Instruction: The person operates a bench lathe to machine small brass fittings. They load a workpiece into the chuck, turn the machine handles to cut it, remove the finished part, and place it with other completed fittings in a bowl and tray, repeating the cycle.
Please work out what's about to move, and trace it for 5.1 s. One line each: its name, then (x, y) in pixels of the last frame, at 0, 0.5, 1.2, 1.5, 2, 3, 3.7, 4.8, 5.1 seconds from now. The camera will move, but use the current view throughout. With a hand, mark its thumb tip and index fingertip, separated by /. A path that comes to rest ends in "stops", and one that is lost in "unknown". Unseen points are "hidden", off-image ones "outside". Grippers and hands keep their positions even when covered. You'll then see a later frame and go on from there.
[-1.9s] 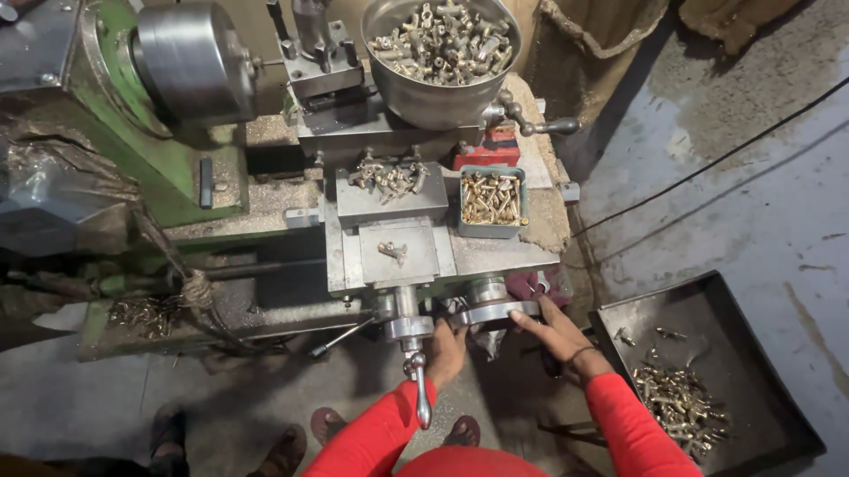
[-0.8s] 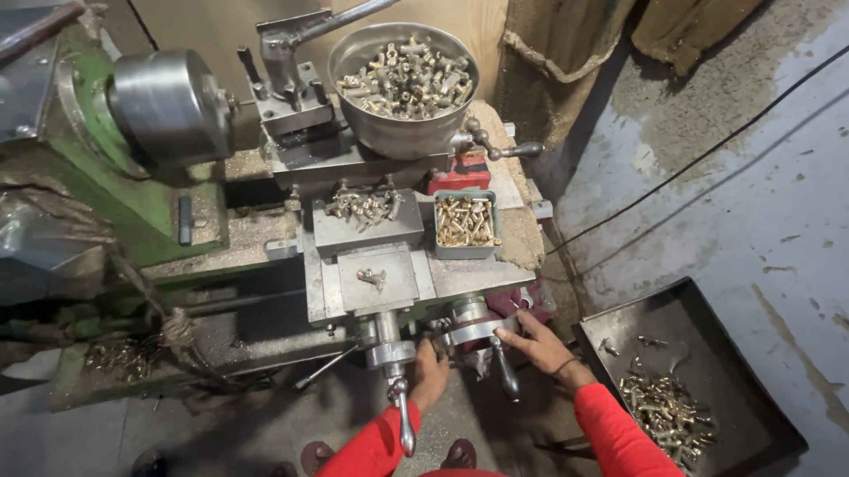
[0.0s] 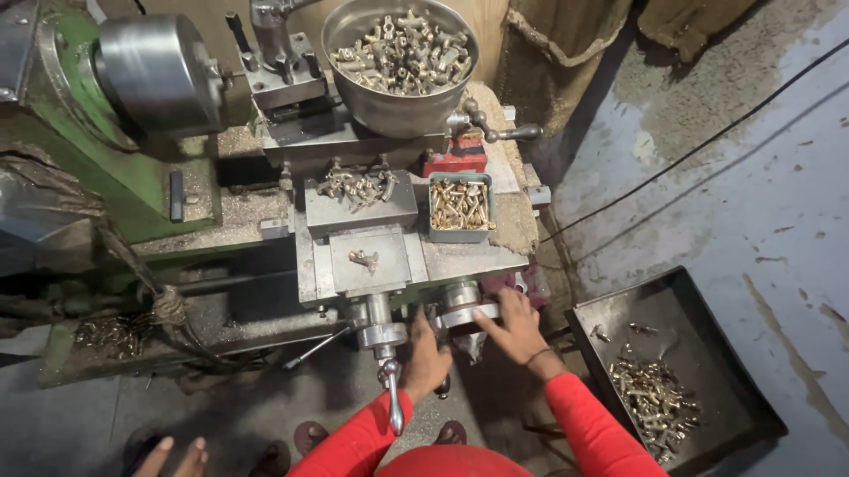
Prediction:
large steel carriage handwheel: (467, 315) (471, 317) (467, 315) (463, 319) (476, 309) (472, 322) (474, 313) (454, 309) (446, 298)
chrome cross-slide crank handle: (390, 374) (390, 374) (390, 374) (390, 374) (390, 374) (409, 376) (387, 369) (396, 367) (403, 364)
left hand: (446, 346)/(417, 306) (449, 332)/(429, 316) (436, 331)/(429, 317) (436, 357)/(420, 342) (362, 394)/(366, 391) (447, 396)/(384, 320) (407, 370)/(372, 325) (400, 344)/(411, 351) (418, 359)/(420, 349)
right hand: (475, 319)/(497, 291) (489, 315)/(501, 305) (477, 325)/(497, 297) (450, 331)/(472, 313) (420, 338)/(436, 328) (467, 381)/(510, 339) (435, 373)/(443, 356) (502, 344)/(528, 318) (408, 281)/(415, 260)

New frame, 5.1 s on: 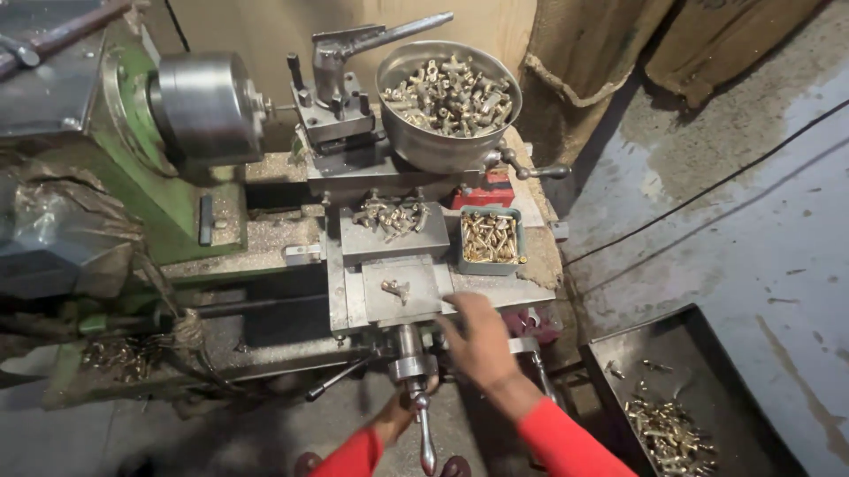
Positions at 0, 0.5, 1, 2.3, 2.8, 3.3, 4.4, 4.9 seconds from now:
brass tee fitting: (395, 289) (468, 280) (522, 307) (506, 311) hidden hidden hidden hidden
left hand: (430, 395)/(431, 384) (362, 337)/(359, 338) (469, 231)/(470, 227) (331, 382)/(319, 383) unknown
right hand: (440, 318)/(447, 298) (463, 289)/(462, 278) (525, 311)/(526, 291) (518, 312)/(520, 301) (610, 289)/(620, 277) (460, 101)/(473, 89) (499, 335)/(524, 309) (551, 387)/(574, 380)

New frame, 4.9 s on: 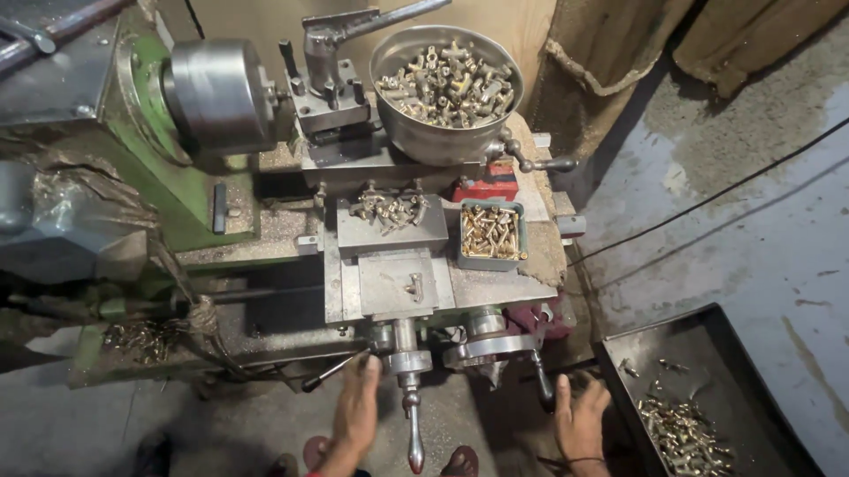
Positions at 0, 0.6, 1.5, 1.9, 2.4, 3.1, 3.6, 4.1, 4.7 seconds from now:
large steel carriage handwheel: (494, 347) (503, 347) (509, 338) (503, 339) (516, 338) (485, 343) (473, 312) stops
chrome cross-slide crank handle: (411, 400) (438, 395) (432, 387) (432, 387) (432, 387) hidden hidden hidden hidden
round steel lathe chuck: (223, 98) (223, 98) (223, 98) (223, 98) (223, 98) (196, 89) (208, 84) (181, 50) (197, 57)
grey switch lever: (13, 196) (13, 196) outside outside outside stops
brass tee fitting: (414, 286) (414, 286) (414, 286) (414, 286) (414, 286) (414, 286) (409, 261) hidden hidden
left hand: (384, 367)/(364, 355) (453, 385)/(377, 346) (3, 148)/outside (4, 141)/outside (136, 178)/(101, 140) (217, 11)/(191, 22) (224, 22)/(204, 29) (247, 117)/(161, 37) (224, 110)/(181, 57)
right hand: (561, 381)/(586, 376) (520, 368)/(562, 356) (506, 375)/(526, 368) (516, 362)/(541, 352) (541, 359)/(560, 353) (458, 380)/(475, 380) (403, 260)/(419, 239) (407, 183)/(411, 173) (33, 80)/(8, 33)

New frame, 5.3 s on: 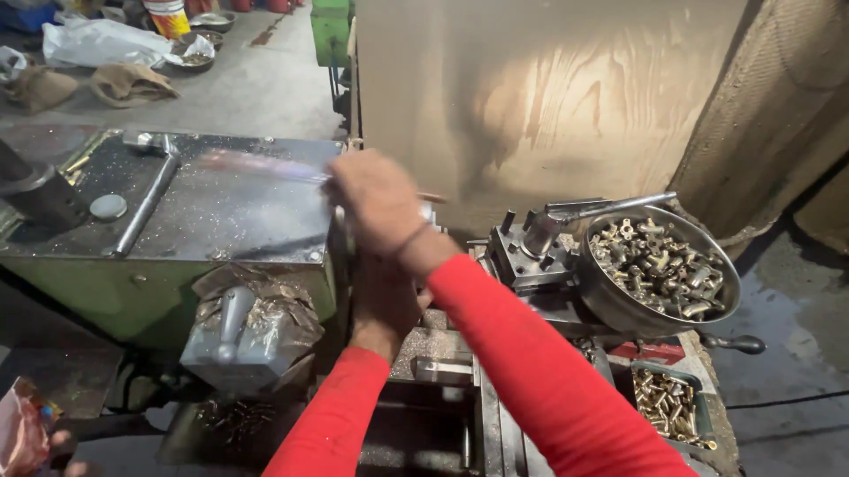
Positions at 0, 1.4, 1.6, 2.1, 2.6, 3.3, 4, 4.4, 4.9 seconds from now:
T-handle chuck key: (332, 179) (414, 204) (413, 165) (409, 165) (407, 169) (419, 165) (410, 187) (410, 187) (409, 161)
brass tee fitting: hidden hidden hidden hidden hidden (713, 248) (674, 407) (559, 402) (449, 269)
left hand: (429, 277)/(403, 220) (468, 206)/(438, 174) (421, 175)/(398, 179) (408, 173)/(392, 171) (410, 175)/(389, 172) (425, 174)/(442, 126) (495, 382)/(504, 377) (469, 292)/(494, 265) (409, 174)/(396, 154)
right hand: (330, 195)/(329, 170) (455, 402)/(480, 357) (610, 360)/(651, 339) (621, 253)/(627, 229) (619, 251)/(617, 231) (718, 249)/(710, 228) (685, 423)/(686, 399) (570, 415)/(564, 393) (458, 274)/(457, 262)

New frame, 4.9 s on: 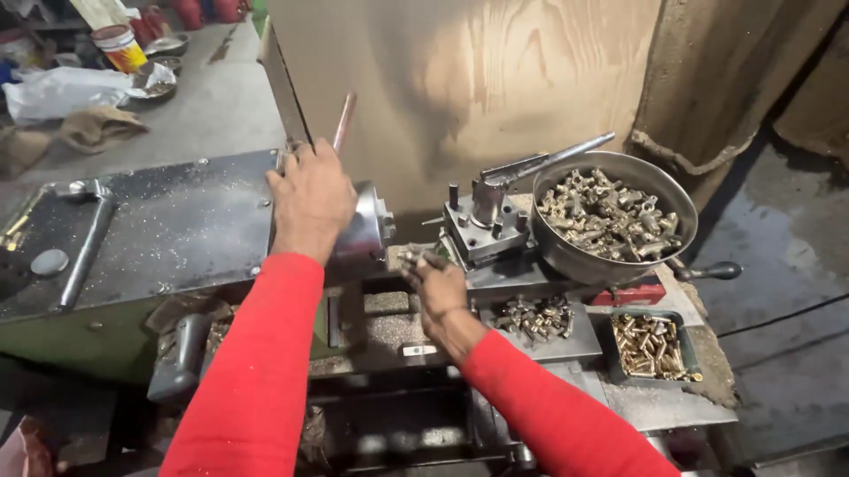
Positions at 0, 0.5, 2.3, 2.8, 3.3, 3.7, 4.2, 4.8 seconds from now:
large steel carriage handwheel: outside outside outside outside (664, 476) outside outside outside
T-handle chuck key: (329, 162) (330, 160) (344, 185) (257, 194) (214, 193) stops
grey switch lever: (187, 348) (187, 348) (187, 348) (187, 348) (155, 368) (204, 354) (189, 356) (189, 356)
brass tee fitting: (409, 260) (395, 229) hidden (397, 232) stops
left hand: (336, 174)/(320, 157) (337, 174)/(316, 155) (339, 209)/(302, 202) (219, 225)/(210, 205) (175, 347)/(127, 323) (230, 334)/(179, 310) outside outside
right hand: (418, 263)/(417, 251) (402, 226)/(400, 221) (349, 232)/(359, 176) unknown

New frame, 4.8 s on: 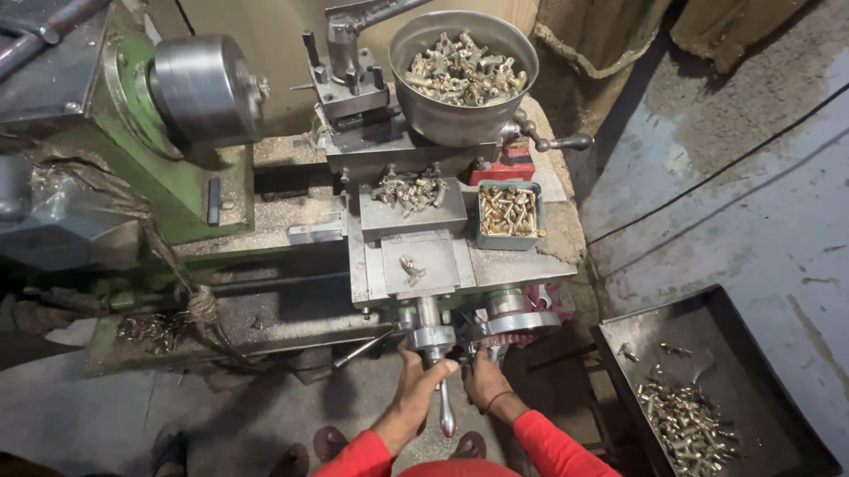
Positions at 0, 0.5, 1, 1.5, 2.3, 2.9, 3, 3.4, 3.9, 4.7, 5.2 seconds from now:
large steel carriage handwheel: (519, 323) (512, 322) (535, 368) (612, 366) outside (831, 247) (770, 266) outside (800, 305) (752, 319) (729, 315)
left hand: (448, 366)/(427, 336) (443, 392)/(433, 366) (490, 376)/(459, 330) (472, 350)/(470, 320) (485, 338)/(474, 317) (476, 341)/(468, 319) (472, 343)/(466, 322) (493, 354)/(478, 326) (488, 356)/(459, 313) (458, 343)/(453, 321) (455, 346)/(453, 324)
right hand: (465, 367)/(481, 348) (526, 353)/(543, 333) (533, 326)/(561, 313) (507, 337)/(535, 305) (498, 334)/(528, 301) (516, 335)/(546, 306) (527, 332)/(545, 306) (524, 335)/(538, 308) (508, 334)/(529, 304) (517, 335)/(540, 310) (513, 340)/(528, 310)

